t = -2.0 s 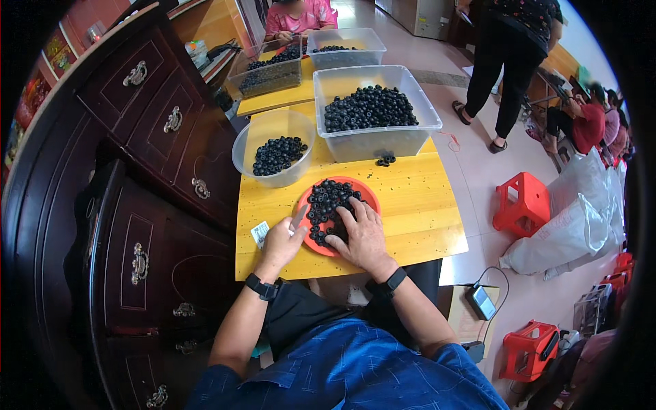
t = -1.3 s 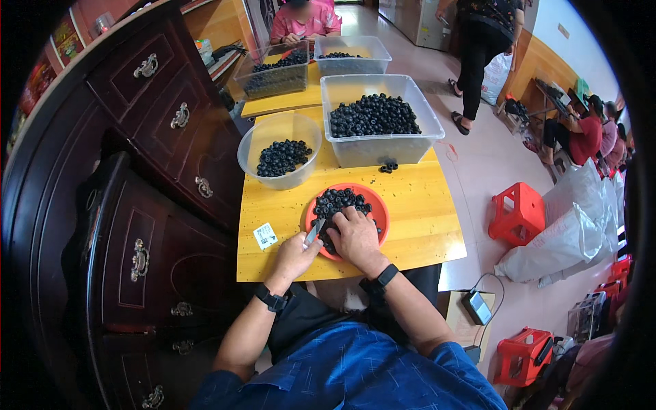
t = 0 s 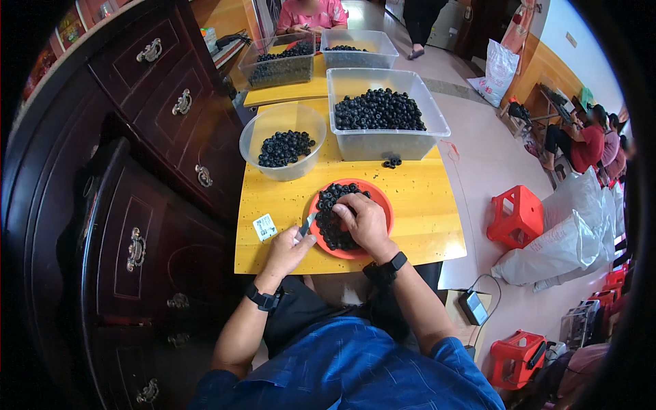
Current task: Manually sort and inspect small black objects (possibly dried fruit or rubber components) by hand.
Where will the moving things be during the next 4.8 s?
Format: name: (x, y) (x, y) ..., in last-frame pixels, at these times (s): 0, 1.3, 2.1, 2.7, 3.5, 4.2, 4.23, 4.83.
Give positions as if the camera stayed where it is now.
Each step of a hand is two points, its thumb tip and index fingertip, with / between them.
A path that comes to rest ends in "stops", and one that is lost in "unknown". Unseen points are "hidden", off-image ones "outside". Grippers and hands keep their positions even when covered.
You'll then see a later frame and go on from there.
small knife: (304, 228) (338, 227) (330, 213) (327, 213) (336, 229) (340, 228) (340, 227) (334, 217)
handful of small black rings: (345, 213) (349, 239) (352, 231) (349, 241) (351, 249) (351, 252) (351, 251) (351, 241)
left hand: (315, 238)/(305, 243) (337, 238)/(333, 223) (339, 224)/(328, 227) (338, 228)/(331, 228) (344, 242)/(329, 238) (348, 244)/(329, 237) (348, 243)/(328, 237) (348, 232)/(336, 225)
right hand: (337, 208)/(343, 205) (358, 218)/(346, 216) (356, 214)/(338, 207) (348, 217)/(339, 221) (352, 224)/(343, 226) (348, 227)/(339, 226) (348, 227)/(339, 226) (351, 217)/(343, 220)

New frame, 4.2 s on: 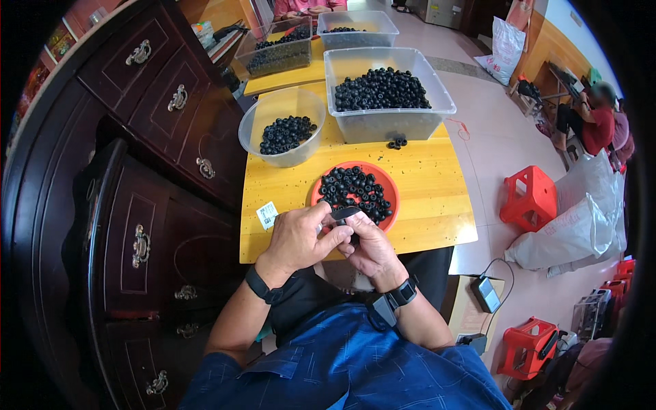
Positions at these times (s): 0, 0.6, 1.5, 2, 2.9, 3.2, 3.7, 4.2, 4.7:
small knife: (341, 213) (333, 203) (329, 182) (341, 200) (332, 199) (335, 200) (340, 211) (343, 201) (349, 204)
handful of small black rings: (354, 238) (353, 227) (349, 220) (354, 215) (354, 224) (354, 224) hidden hidden hidden
left hand: (350, 230)/(329, 223) (349, 218)/(337, 211) (336, 190)/(330, 186) (342, 212)/(341, 192) (342, 206)/(338, 208) (343, 207)/(340, 200) (343, 211)/(342, 205) (352, 216)/(337, 207) (355, 218)/(338, 207)
right hand: (350, 212)/(341, 212) (352, 202)/(344, 206) (353, 195)/(343, 197) (363, 189)/(337, 186) (354, 200)/(341, 199) (353, 198)/(342, 197) (355, 198)/(347, 198) (359, 196)/(350, 198) (358, 202)/(350, 200)

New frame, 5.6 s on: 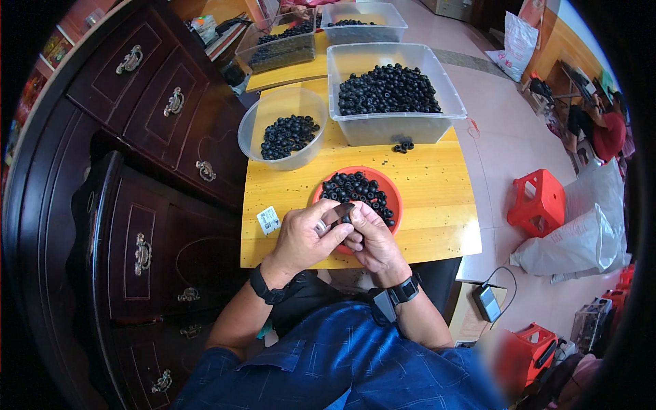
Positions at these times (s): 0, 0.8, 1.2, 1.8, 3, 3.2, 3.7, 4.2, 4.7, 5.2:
small knife: (338, 212) (348, 212) (352, 218) (344, 212) (331, 216) (327, 211) (341, 219) (350, 226) (349, 226) (342, 216)
handful of small black rings: hidden (357, 230) (360, 235) (362, 240) (360, 247) (361, 248) (365, 249) (365, 249) stops
left hand: (347, 225)/(340, 213) (346, 224)/(347, 206) (347, 226)/(354, 208) (347, 221)/(349, 208) (339, 232)/(329, 234) (341, 232)/(336, 233) (348, 236)/(339, 228) (352, 240)/(336, 231) (351, 238)/(336, 231) (343, 226)/(341, 208)
right hand: (356, 207)/(349, 213) (370, 199)/(342, 195) (360, 207)/(339, 197) (359, 210)/(345, 209) (355, 222)/(347, 220) (356, 224)/(348, 223) (360, 222)/(353, 222) (360, 225)/(354, 223) (359, 225)/(353, 221) (357, 217)/(349, 218)

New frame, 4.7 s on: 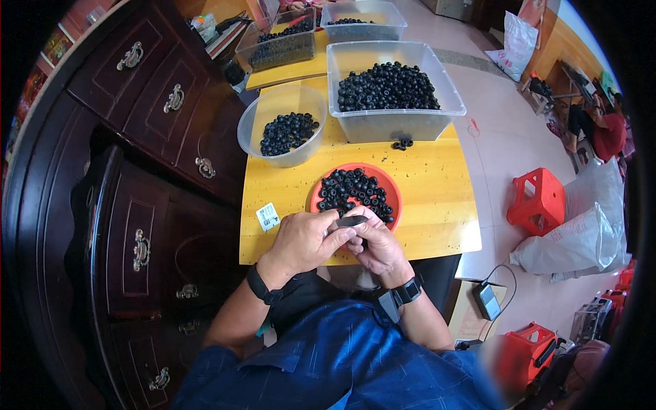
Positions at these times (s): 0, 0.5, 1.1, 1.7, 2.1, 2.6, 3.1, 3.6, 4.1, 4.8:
small knife: (348, 221) (341, 211) (350, 228) (348, 229) (336, 223) (323, 215) (326, 215) (330, 215) (334, 215) (341, 216)
left hand: (350, 234)/(335, 226) (342, 221)/(341, 204) (351, 235)/(353, 219) (340, 235)/(339, 220) (340, 230)/(338, 215) (337, 228)/(337, 221) (311, 222)/(309, 216) (316, 218)/(314, 212) (345, 227)/(337, 219) (352, 232)/(333, 221)
right hand: (358, 220)/(352, 216) (356, 213)/(349, 213) (356, 211)/(337, 204) (346, 225)/(340, 223) (349, 218)/(343, 222) (349, 216)/(339, 218) (335, 219)/(326, 227) (333, 212)/(324, 222) (355, 211)/(344, 218) (353, 215)/(343, 218)

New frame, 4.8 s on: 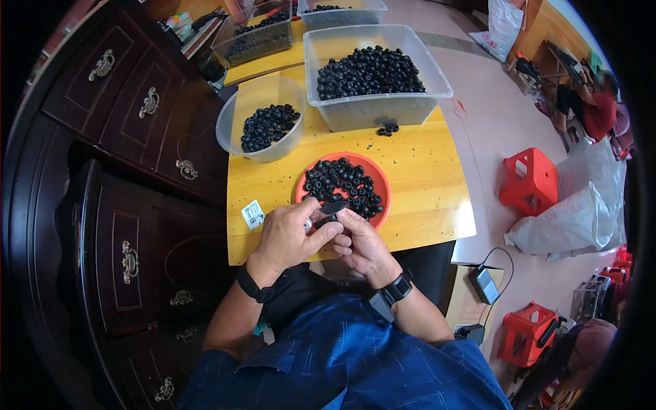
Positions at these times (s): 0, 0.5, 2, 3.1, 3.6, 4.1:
left hand: (341, 227)/(321, 216) (340, 225)/(322, 214) (332, 216)/(326, 204) (322, 219)/(317, 209) (328, 224)/(330, 207) (329, 222)/(319, 219)

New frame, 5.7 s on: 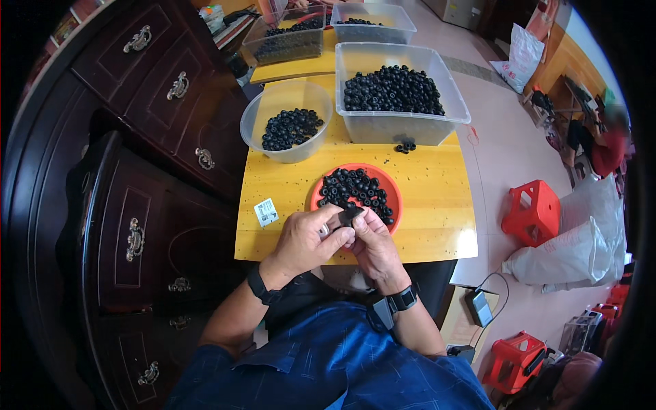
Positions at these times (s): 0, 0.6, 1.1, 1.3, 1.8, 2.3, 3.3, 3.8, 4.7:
small knife: (345, 216) (328, 176) (324, 173) (339, 175) (313, 178) (317, 180) (316, 180) (314, 180) (307, 183)
handful of small black rings: hidden hidden hidden hidden hidden hidden hidden (335, 196) (359, 185)
left hand: (351, 229)/(342, 225) (330, 191)/(317, 192) (324, 185)/(317, 174) (331, 187)/(327, 177) (318, 190)/(308, 189) (321, 195)/(314, 197) (319, 195)/(313, 197) (318, 196)/(314, 197) (316, 203)/(308, 202)
right hand: (360, 216)/(354, 220) (348, 222)/(349, 222) (337, 230)/(344, 201) (340, 227)/(351, 199) (336, 203)/(342, 173) (331, 216)/(334, 192) (322, 206)/(329, 193) (330, 200)/(336, 191) (361, 176)/(359, 181)

